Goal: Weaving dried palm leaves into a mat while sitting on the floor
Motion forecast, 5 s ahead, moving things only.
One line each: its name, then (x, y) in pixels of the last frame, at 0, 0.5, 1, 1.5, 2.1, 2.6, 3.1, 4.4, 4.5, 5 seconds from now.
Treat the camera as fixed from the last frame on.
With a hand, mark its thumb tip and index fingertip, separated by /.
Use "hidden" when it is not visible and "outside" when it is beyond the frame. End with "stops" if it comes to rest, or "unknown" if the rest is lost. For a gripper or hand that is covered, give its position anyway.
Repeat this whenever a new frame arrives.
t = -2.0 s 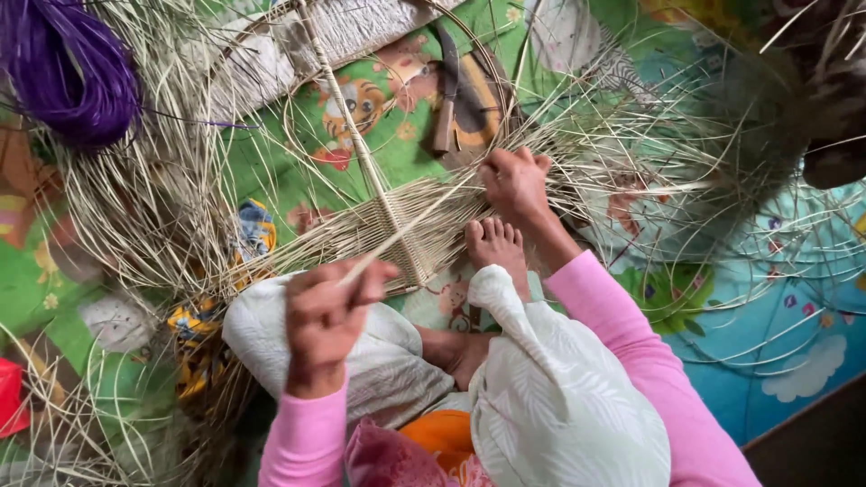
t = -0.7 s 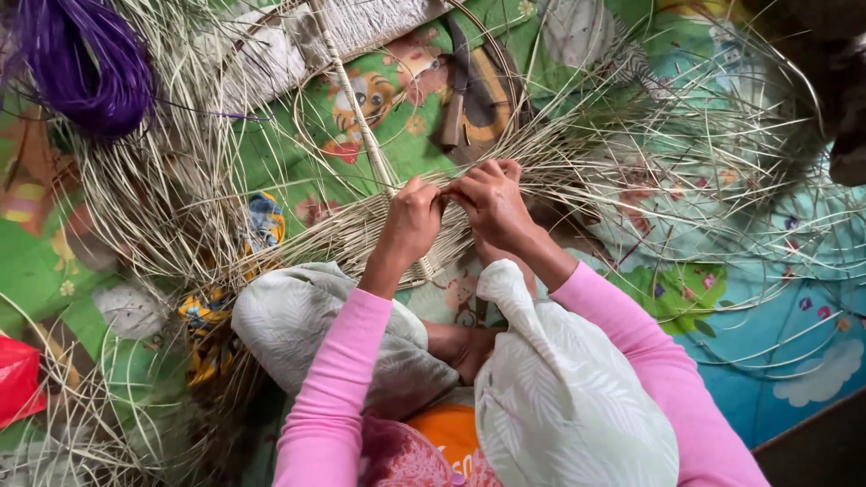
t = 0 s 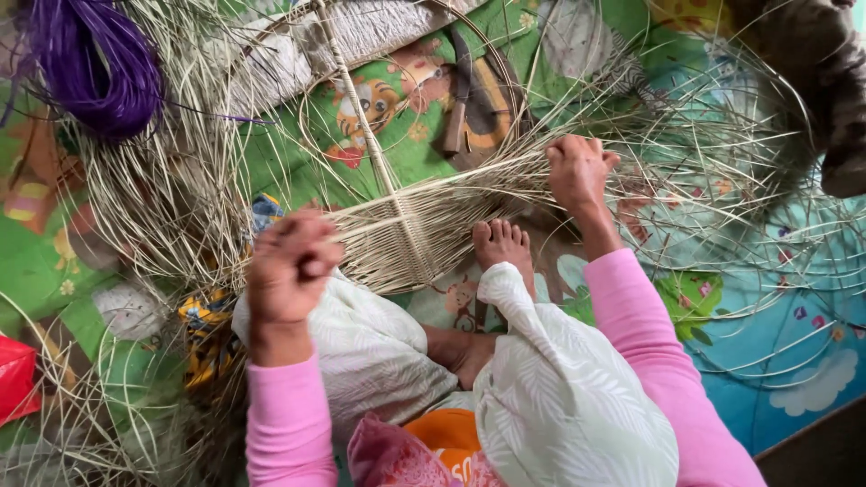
pale palm leaf strand: (440, 189) (341, 220) (377, 208) (441, 186) (505, 193) (482, 184) (498, 176) (409, 179) stops
right hand: (548, 149)/(552, 149) (641, 131)/(636, 138) (599, 114)/(614, 101) (497, 160)/(486, 164) (821, 146)/(824, 160) (568, 152)/(557, 159) (675, 162)/(657, 165) (435, 187)/(435, 185) (438, 178)/(438, 176) (435, 166)/(436, 165)

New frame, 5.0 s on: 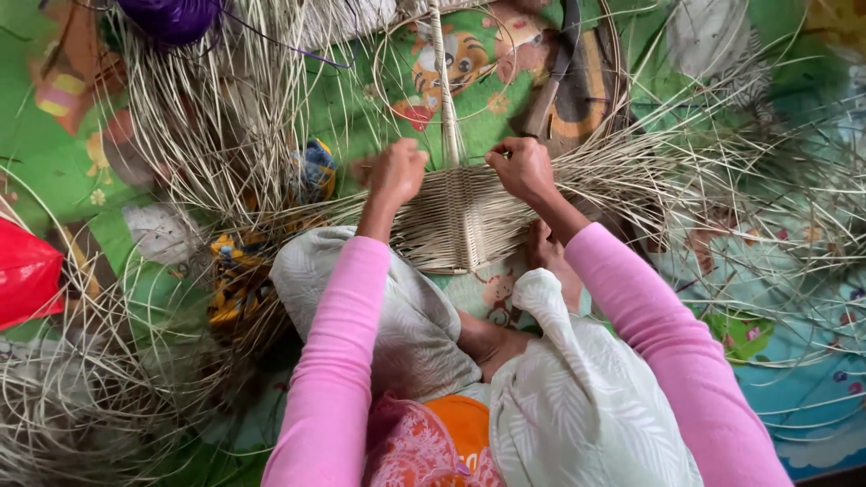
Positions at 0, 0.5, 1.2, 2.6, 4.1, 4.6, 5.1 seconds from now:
left hand: (422, 155)/(414, 152) (448, 153)/(438, 141) (445, 163)/(441, 138) (440, 152)/(440, 144) (393, 161)/(389, 151) (446, 150)/(435, 136) (456, 160)/(438, 138)
right hand: (487, 159)/(488, 157) (485, 159)/(485, 158) (468, 163)/(468, 161) (464, 159)/(472, 162) (478, 157)/(479, 159) (484, 156)/(482, 157) (475, 160)/(475, 161)

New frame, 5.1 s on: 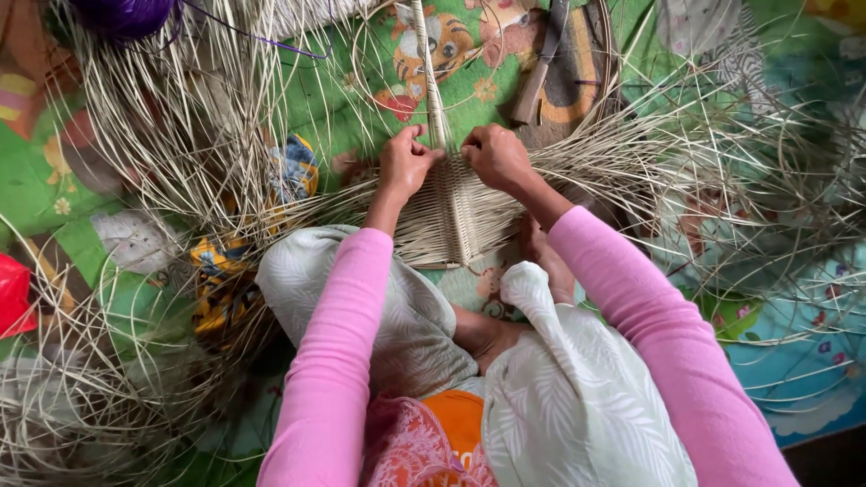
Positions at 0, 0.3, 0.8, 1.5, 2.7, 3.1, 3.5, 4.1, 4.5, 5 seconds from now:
left hand: (444, 154)/(425, 132) (441, 156)/(422, 130) (394, 165)/(398, 155) (421, 150)/(403, 117) (301, 141)/(297, 136) (318, 143)/(318, 141) (378, 146)/(368, 130) (290, 146)/(302, 142) (288, 146)/(289, 137) (250, 155)/(236, 143)
right hand: (463, 154)/(464, 155) (472, 154)/(473, 158) (487, 148)/(491, 151) (476, 133)/(476, 111) (524, 225)/(526, 217) (520, 226)/(520, 221) (508, 243)/(509, 235) (499, 260)/(498, 250) stops

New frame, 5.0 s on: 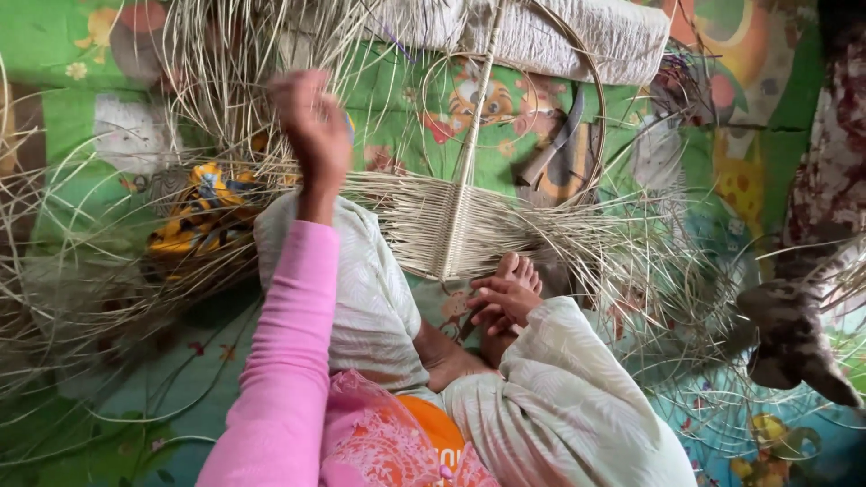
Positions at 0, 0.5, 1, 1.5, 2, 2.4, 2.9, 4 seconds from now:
pale palm leaf strand: hidden (450, 92) (435, 112) (446, 137) (434, 138) (500, 249) (508, 231) (490, 220)
left hand: (330, 95)/(330, 78) (457, 117)/(453, 96) (446, 124)/(446, 126) (456, 156)/(458, 147) (442, 149)/(452, 159) (490, 268)/(488, 270) (495, 250)/(510, 233) (457, 218)/(456, 223)
right hand: (484, 291)/(476, 286) (477, 296)/(470, 289) (477, 295)/(470, 289) (480, 291)/(473, 287) (485, 291)/(479, 286) (519, 224)/(510, 222) (498, 248)/(494, 247) (523, 231)/(526, 228)

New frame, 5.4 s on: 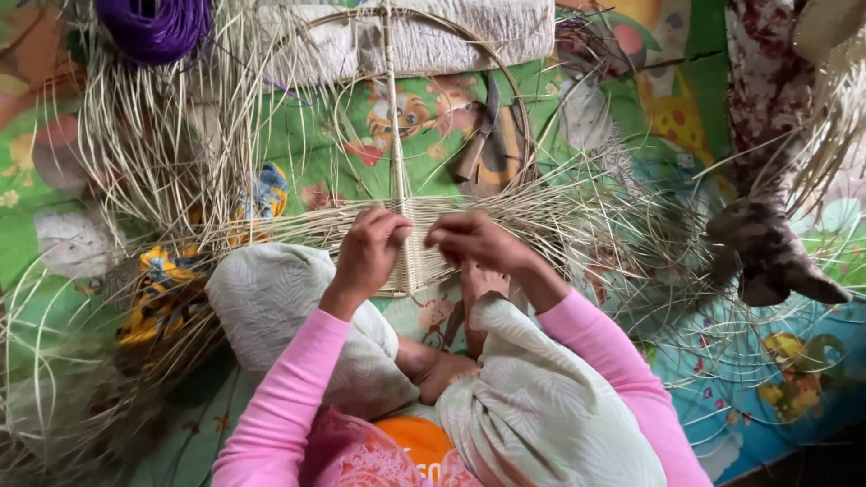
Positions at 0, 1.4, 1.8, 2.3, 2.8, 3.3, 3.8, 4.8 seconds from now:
pale palm leaf strand: (419, 230) (422, 231) (435, 231) (439, 222) (335, 207) (343, 204) (342, 210) (456, 228)
left hand: (408, 228)/(408, 229) (430, 234)/(422, 243) (430, 246)/(425, 253) (339, 282)/(340, 289) (189, 260)/(190, 258) (231, 264)/(231, 262) (231, 264)/(231, 262) (390, 303)/(390, 303)
right hand: (442, 233)/(436, 238) (431, 234)/(426, 231) (448, 218)/(450, 215) (541, 168)/(540, 169) (451, 170)/(445, 156) (446, 148)/(449, 146) (427, 166)/(427, 162) (547, 109)/(528, 123)

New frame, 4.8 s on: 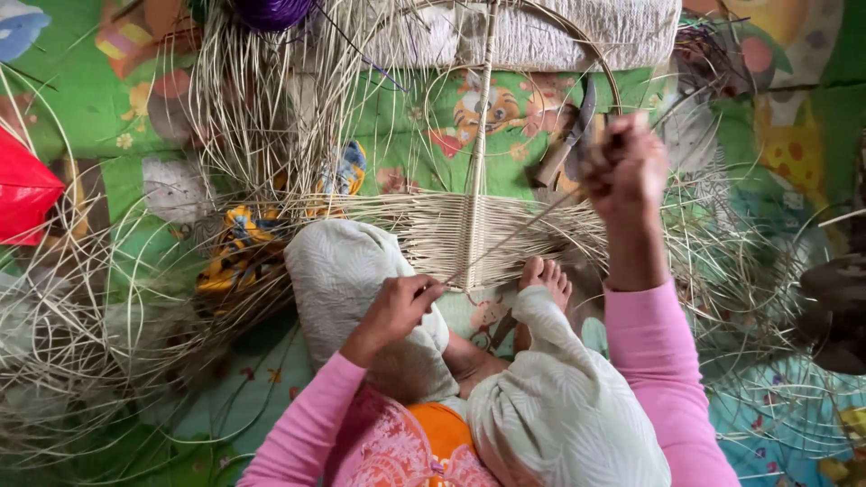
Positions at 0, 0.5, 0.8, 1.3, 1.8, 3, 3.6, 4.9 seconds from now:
pale palm leaf strand: (521, 227) (558, 119) (422, 202) (472, 260) (478, 241) (642, 140) hidden hidden
left hand: (442, 290)/(442, 290) (358, 227)/(355, 237) (313, 161)/(319, 167) (467, 269)/(467, 255) (379, 227)/(377, 232) (193, 228)/(205, 240) (372, 257)/(367, 247) (391, 158)/(387, 139)
right hand: (643, 116)/(619, 129) (571, 150)/(557, 166) (495, 232)/(508, 238) (484, 254)/(478, 262) (513, 244)/(516, 251) (646, 112)/(640, 116) (580, 1)/(578, 14) (510, 264)/(513, 275)

